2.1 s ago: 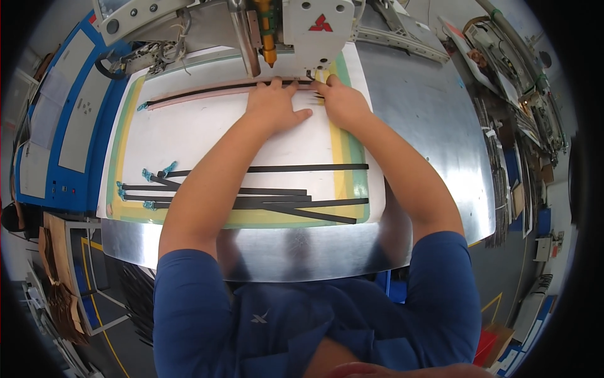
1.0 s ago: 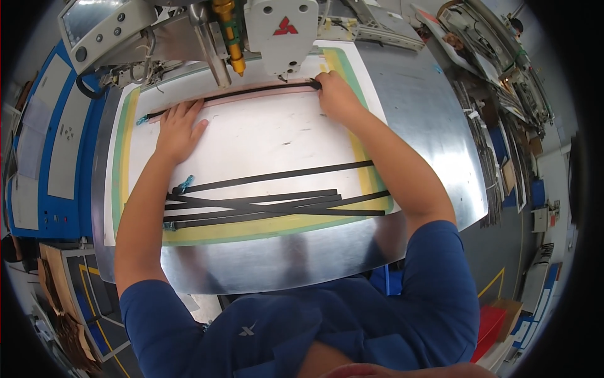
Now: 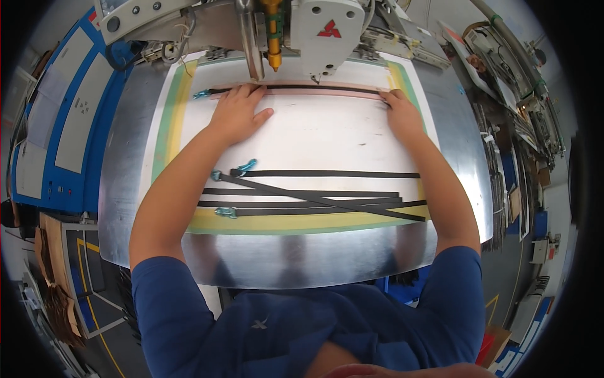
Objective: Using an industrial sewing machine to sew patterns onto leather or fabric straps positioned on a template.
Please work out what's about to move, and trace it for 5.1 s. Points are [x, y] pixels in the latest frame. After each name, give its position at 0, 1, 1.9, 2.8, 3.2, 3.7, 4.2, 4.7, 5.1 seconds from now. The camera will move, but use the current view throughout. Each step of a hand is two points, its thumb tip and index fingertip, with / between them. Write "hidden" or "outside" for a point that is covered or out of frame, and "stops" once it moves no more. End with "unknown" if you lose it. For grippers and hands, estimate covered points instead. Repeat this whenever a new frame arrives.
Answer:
black strap with blue clasp: [297, 87] [385, 93] [385, 91] [379, 91] [377, 91] [380, 92] stops
black thread snips: [386, 104] [359, 98] [357, 98] [338, 100] [328, 100] [328, 99] [327, 99] [325, 99] [352, 98]
left hand: [267, 111]/[263, 89] [328, 118]/[317, 86] [309, 110]/[308, 88] [307, 108]/[301, 85] stops
right hand: [391, 107]/[381, 94] [362, 102]/[362, 96] [360, 102]/[360, 96] [347, 101]/[337, 91] [337, 101]/[326, 90] [337, 101]/[326, 90] [335, 101]/[326, 90] [336, 100]/[325, 90] [361, 99]/[349, 91]

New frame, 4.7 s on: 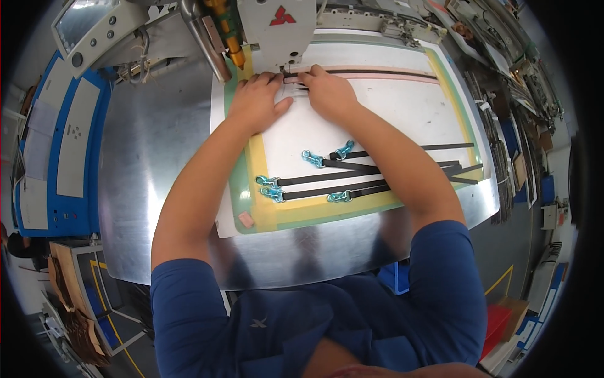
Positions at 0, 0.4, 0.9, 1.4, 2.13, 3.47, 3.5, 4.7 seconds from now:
black strap with blue clasp: [359, 71] [363, 70] [366, 71] [368, 72] [361, 70] [353, 70] [352, 70] [326, 72]
black thread snips: [304, 88] [333, 83] [343, 82] [343, 83] [393, 82] [418, 83] [417, 82] [395, 86]
left hand: [287, 100]/[278, 77] [286, 100]/[278, 77] [290, 98]/[285, 79] [314, 98]/[300, 79] [325, 96]/[310, 77] [368, 94]/[354, 74] [369, 95]/[354, 74] [381, 97]/[366, 74]
right hand: [316, 88]/[303, 78] [342, 83]/[329, 76] [354, 83]/[341, 75] [356, 84]/[341, 76] [404, 83]/[390, 74] [428, 86]/[415, 78] [426, 85]/[414, 78] [402, 92]/[391, 80]

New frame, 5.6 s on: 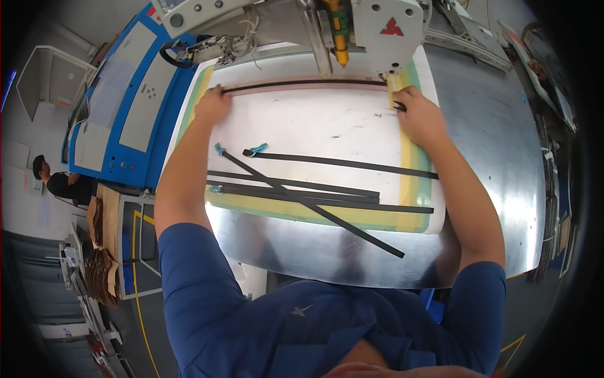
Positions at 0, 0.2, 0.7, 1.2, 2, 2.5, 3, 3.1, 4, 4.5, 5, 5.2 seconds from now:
black strap with blue clasp: [300, 82] [302, 82] [272, 100] [260, 157] [404, 156] [420, 160] [416, 164] [417, 163] [397, 156] [409, 163] [415, 164] [419, 161]
black thread snips: [400, 107] [403, 107] [396, 105] [366, 99] [414, 202] [422, 185] [417, 189] [415, 189] [382, 196] [373, 195] [368, 199] [375, 200]
left hand: [229, 93]/[218, 86] [229, 88]/[219, 82] [172, 118]/[175, 130] [172, 199]/[179, 211] [347, 204]/[362, 186] [352, 220]/[365, 207] [353, 213]/[365, 198] [352, 212]/[362, 201] [349, 192]/[354, 193] [353, 202]/[357, 201] [354, 206]/[357, 205] [353, 208]/[357, 208]
right hand: [403, 110]/[397, 97] [404, 112]/[400, 100] [395, 112]/[396, 98] [370, 105]/[367, 97] [389, 208]/[375, 175] [402, 179]/[387, 169] [392, 185]/[382, 179] [390, 185]/[380, 178] [370, 214]/[379, 193] [376, 205]/[378, 189] [376, 206]/[377, 196] [374, 210]/[375, 193]

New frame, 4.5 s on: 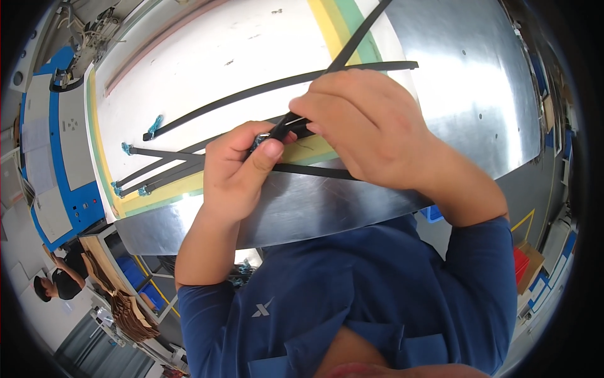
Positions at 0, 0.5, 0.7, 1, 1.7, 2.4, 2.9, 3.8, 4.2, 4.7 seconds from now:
black strap with blue clasp: [344, 55] [354, 54] [358, 48] [351, 48] [347, 55] [321, 50] [325, 57] [318, 51] [322, 54] [321, 62]
black thread snips: [300, 124] [296, 131] [308, 127] [301, 125] [294, 130] [355, 71] [342, 123] [366, 102] [359, 85] [425, 40]
left hand: [279, 141]/[289, 133] [283, 146]/[291, 139] [283, 149]/[292, 143] [279, 143]/[289, 141] [280, 140]/[290, 138] [278, 129]/[284, 134] [275, 140]/[288, 138] [256, 146]/[275, 140] [246, 147]/[268, 149] [210, 164]/[229, 155]
right hand: [313, 136]/[304, 112] [314, 135]/[307, 122] [313, 141]/[303, 119] [311, 136]/[300, 117] [319, 133]/[307, 123] [359, 77]/[339, 49] [308, 133]/[298, 110] [324, 107]/[295, 59] [312, 101]/[296, 93] [391, 18]/[387, 29]

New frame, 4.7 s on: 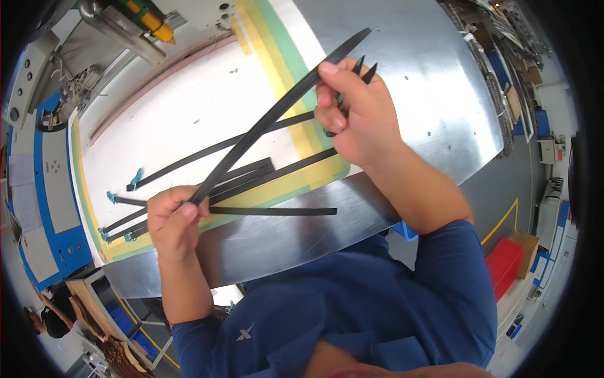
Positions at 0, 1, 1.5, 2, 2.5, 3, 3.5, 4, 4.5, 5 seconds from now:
black strap with blue clasp: [269, 118] [273, 70] [328, 38] hidden [474, 228] [465, 181] hidden hidden hidden hidden
black strap with blue clasp: [225, 145] [225, 145] [225, 145] [225, 145] [225, 145] [225, 145] [225, 145] [225, 145] [247, 123] [206, 129]
black thread snips: [357, 81] [415, 54] [476, 47] hidden [498, 236] [486, 188] [502, 184] [486, 134] [387, 114] [147, 188]
left hand: [187, 211]/[203, 202] [113, 181]/[122, 185] [133, 170]/[135, 153] [170, 175]/[170, 159] [181, 172]/[181, 164] [181, 173]/[180, 165] [219, 189]/[212, 174] [197, 180]/[188, 165] [146, 185]/[140, 172] [114, 193]/[115, 181]
right hand: [325, 68]/[323, 79] [382, 27]/[374, 23] [446, 13]/[444, 7] unknown

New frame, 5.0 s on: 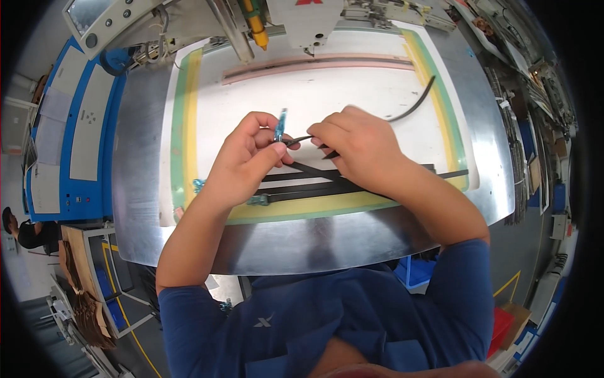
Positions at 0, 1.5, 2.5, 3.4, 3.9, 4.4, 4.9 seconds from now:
black strap with blue clasp: [368, 127] [339, 63] [336, 61] [329, 63] [332, 63] [341, 64] [340, 65]
left hand: [282, 144]/[283, 132] [242, 83]/[248, 73] [237, 84]/[251, 75] [234, 86]/[248, 73] [235, 86]/[248, 73] [238, 86]/[250, 73] [241, 84]/[253, 71]
right hand: [328, 149]/[320, 136] [283, 71]/[271, 67] [279, 73]/[262, 74] [328, 63]/[349, 44] [415, 67]/[437, 63] [428, 73]/[427, 68] [388, 72]/[390, 71]

